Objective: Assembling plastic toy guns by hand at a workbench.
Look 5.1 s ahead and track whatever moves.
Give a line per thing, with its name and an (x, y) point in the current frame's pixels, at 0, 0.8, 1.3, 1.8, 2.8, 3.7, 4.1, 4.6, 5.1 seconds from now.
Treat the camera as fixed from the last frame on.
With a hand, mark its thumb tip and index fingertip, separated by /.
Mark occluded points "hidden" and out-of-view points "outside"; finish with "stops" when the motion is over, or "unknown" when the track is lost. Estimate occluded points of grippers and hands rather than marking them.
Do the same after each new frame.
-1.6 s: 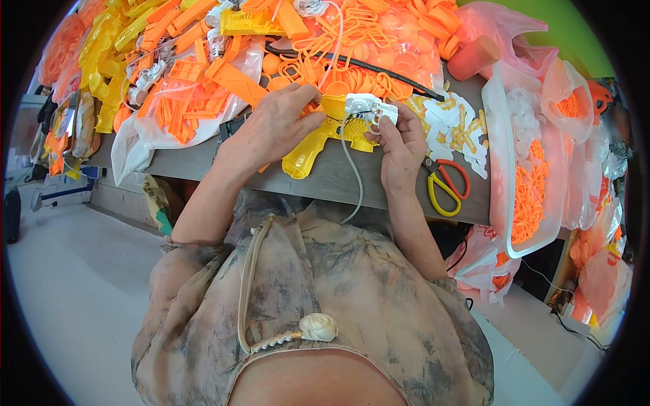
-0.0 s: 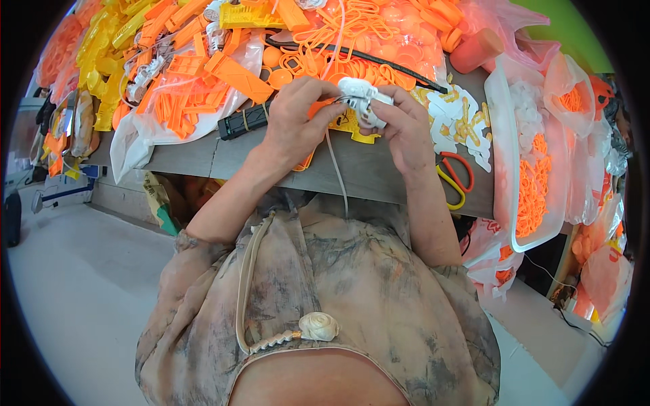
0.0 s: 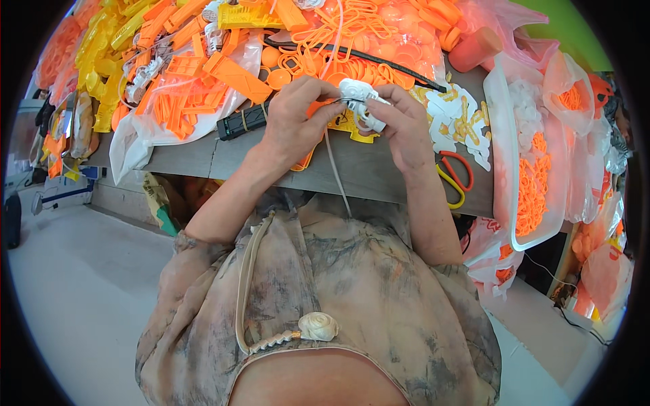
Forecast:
yellow toy gun shell half: (347, 125) (347, 125) (347, 125) (355, 146) (330, 107) (322, 105) (365, 122) (336, 120) (336, 120)
white motor and pump mechanism: (363, 103) (361, 101) (378, 127) (358, 125) (325, 76) (326, 72) (377, 99) (364, 100) (364, 100)
orange battery compartment: (308, 154) (310, 164) (297, 169) (299, 166) (301, 137) (299, 136) (309, 153) (318, 130) (318, 130)
thin translucent tube: (336, 173) (337, 180) (334, 186) (333, 182) (325, 167) (319, 167) (320, 174) (323, 165) (338, 176)
left hand: (339, 109)/(334, 95) (342, 124)/(345, 113) (352, 124)/(377, 110) (336, 119)/(352, 96) (323, 103)/(325, 64) (317, 99)/(323, 58) (356, 108)/(375, 84) (317, 190)/(310, 180) (335, 212)/(334, 212)
right hand: (370, 104)/(367, 96) (358, 101)/(370, 86) (362, 120)/(374, 92) (363, 160)/(373, 110) (341, 114)/(348, 75) (323, 116)/(362, 51) (363, 132)/(387, 82) (427, 156)/(439, 133) (446, 182)/(453, 161)

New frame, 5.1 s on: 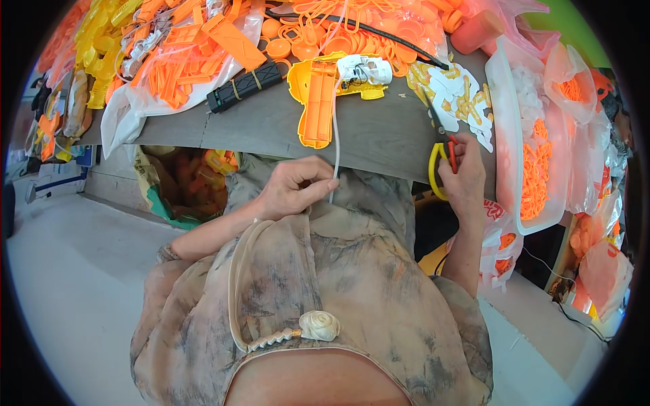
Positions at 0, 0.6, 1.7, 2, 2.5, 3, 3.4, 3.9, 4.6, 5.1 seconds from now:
thin translucent tube: (336, 147) (337, 148) (347, 144) (345, 143) (343, 125) (343, 125) (334, 121) (398, 118) (404, 98) (406, 88)
scissors with red and yellow handles: (443, 144) (421, 195) (373, 205) (372, 203) (450, 169) (467, 141) stops
left hand: (333, 185)/(332, 186) (343, 180)/(337, 184) (346, 184)/(348, 187) (345, 183)/(346, 186) (143, 109)/(148, 103) (125, 105)/(123, 100) (257, 122)/(262, 98) (386, 129)/(391, 120) (391, 110)/(395, 101) (391, 94)/(390, 91)
right hand: (449, 160)/(456, 138) (419, 233)/(411, 168) (363, 225)/(365, 192) (358, 220)/(364, 193) (454, 176)/(459, 148) (378, 169)/(388, 148) (349, 166)/(356, 158) (495, 81)/(492, 77) (528, 77)/(533, 82) (442, 97)/(418, 72)

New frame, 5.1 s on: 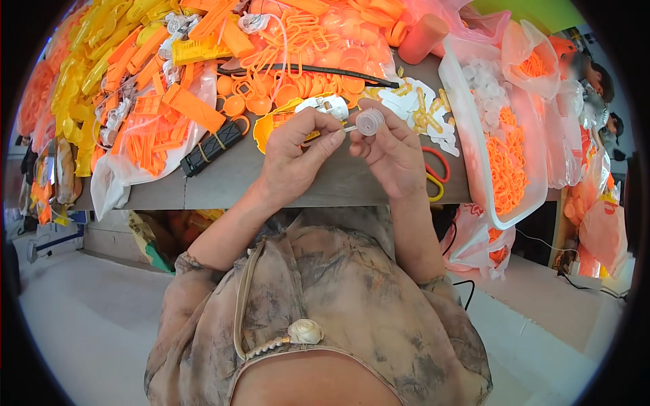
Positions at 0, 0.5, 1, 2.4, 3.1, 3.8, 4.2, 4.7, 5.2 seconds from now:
thin translucent tube: (348, 129) (342, 129) (339, 126) (353, 155) (359, 162) (352, 159) (338, 159) (337, 152) (333, 138)
translucent round cap: (370, 122) (359, 122) (351, 129) (341, 151) (334, 135) (341, 132) (332, 131) (327, 129) (328, 125)
left hand: (337, 136)/(336, 132) (337, 134)/(336, 132) (336, 138)/(336, 135) (339, 166)/(344, 140) (325, 140)/(341, 121) (326, 141)/(340, 117) (327, 141)/(333, 125) (321, 134)/(333, 121) (322, 128)/(330, 118)
right hand: (387, 126)/(363, 104) (374, 126)/(353, 104) (349, 144)/(350, 114) (367, 157)/(367, 152) (341, 134)/(338, 138) (346, 138)/(342, 142) (352, 133)/(349, 120) (341, 138)/(334, 127) (340, 146)/(332, 126)

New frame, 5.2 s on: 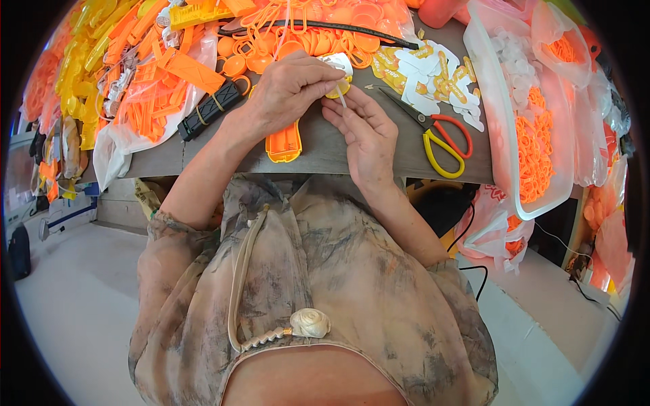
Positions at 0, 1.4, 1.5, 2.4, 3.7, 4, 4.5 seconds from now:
thin translucent tube: (342, 98) (347, 118) stops
orange ring trigger: hidden hidden hidden (377, 106) (307, 119) (307, 119) (300, 109)
left hand: (330, 87)/(340, 77) (259, 121)/(257, 99) (265, 121)/(264, 99) (329, 122)/(335, 96) (294, 127)/(302, 105) (295, 125)/(303, 104) (230, 110)/(215, 87)
right hand: (350, 108)/(342, 86) (525, 128)/(526, 126) (511, 130)/(512, 125) (402, 99)/(401, 93) (318, 129)/(323, 120) (317, 129)/(322, 122) (317, 140)/(316, 118)

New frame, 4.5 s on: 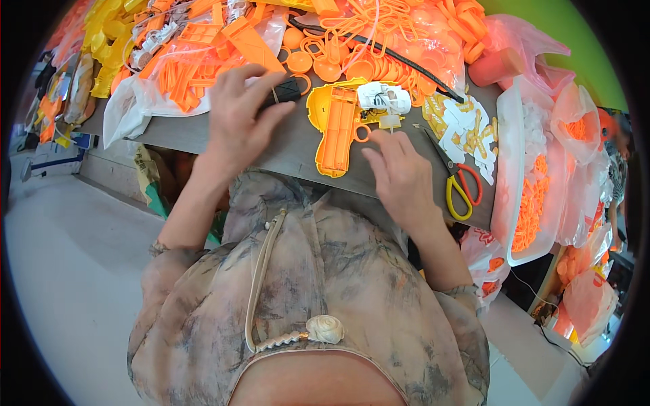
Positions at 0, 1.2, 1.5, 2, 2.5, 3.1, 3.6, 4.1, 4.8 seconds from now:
white motor and pump mechanism: (384, 98) (384, 98) (384, 98) (384, 98) (384, 98) (384, 98) (380, 92) (373, 94) (367, 94)
black battery pack with rubber bands: (276, 94) (336, 46) (330, 48) (323, 47) (315, 42) (263, 106) stops
left hand: (286, 106)/(281, 78) (340, 67)/(334, 38) (329, 77)/(328, 38) (324, 78)/(318, 34) (317, 65)/(311, 27) (255, 122)/(256, 95) (358, 137)/(371, 109) (363, 136)/(378, 111) (362, 137)/(375, 115)
right hand: (363, 162)/(369, 142) (325, 175)/(329, 147) (323, 182)/(328, 150) (320, 181)/(326, 150) (321, 174)/(325, 149) (377, 128)/(384, 109) (376, 127)/(376, 110) (379, 86)/(391, 85) (385, 104)/(384, 95)

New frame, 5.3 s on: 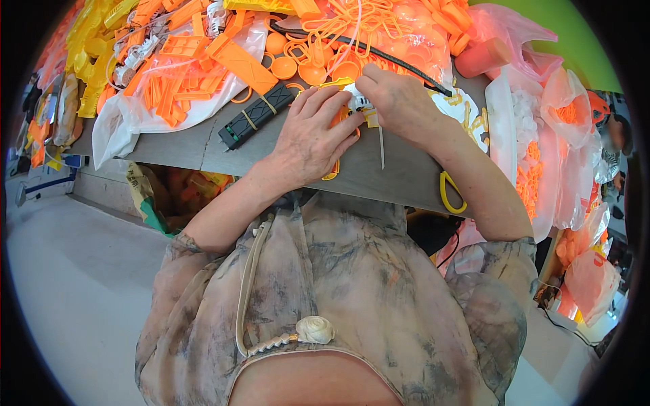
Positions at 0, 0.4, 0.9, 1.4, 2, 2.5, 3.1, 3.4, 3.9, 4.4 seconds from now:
left hand: (352, 138)/(360, 118) (355, 137)/(361, 119) (362, 146)/(358, 120) (245, 115)/(235, 98) (186, 96)/(173, 81) (86, 51)/(83, 48) (84, 99)/(79, 93) (86, 81)/(77, 77) (105, 31)/(93, 31) unknown
right hand: (372, 104)/(369, 92) (372, 103)/(369, 95) (377, 107)/(377, 96) (371, 169)/(375, 153) (401, 140)/(411, 122) (414, 145)/(419, 133) (403, 156)/(406, 145) (404, 158)/(405, 150) (401, 158)/(401, 152) (404, 163)/(404, 157)

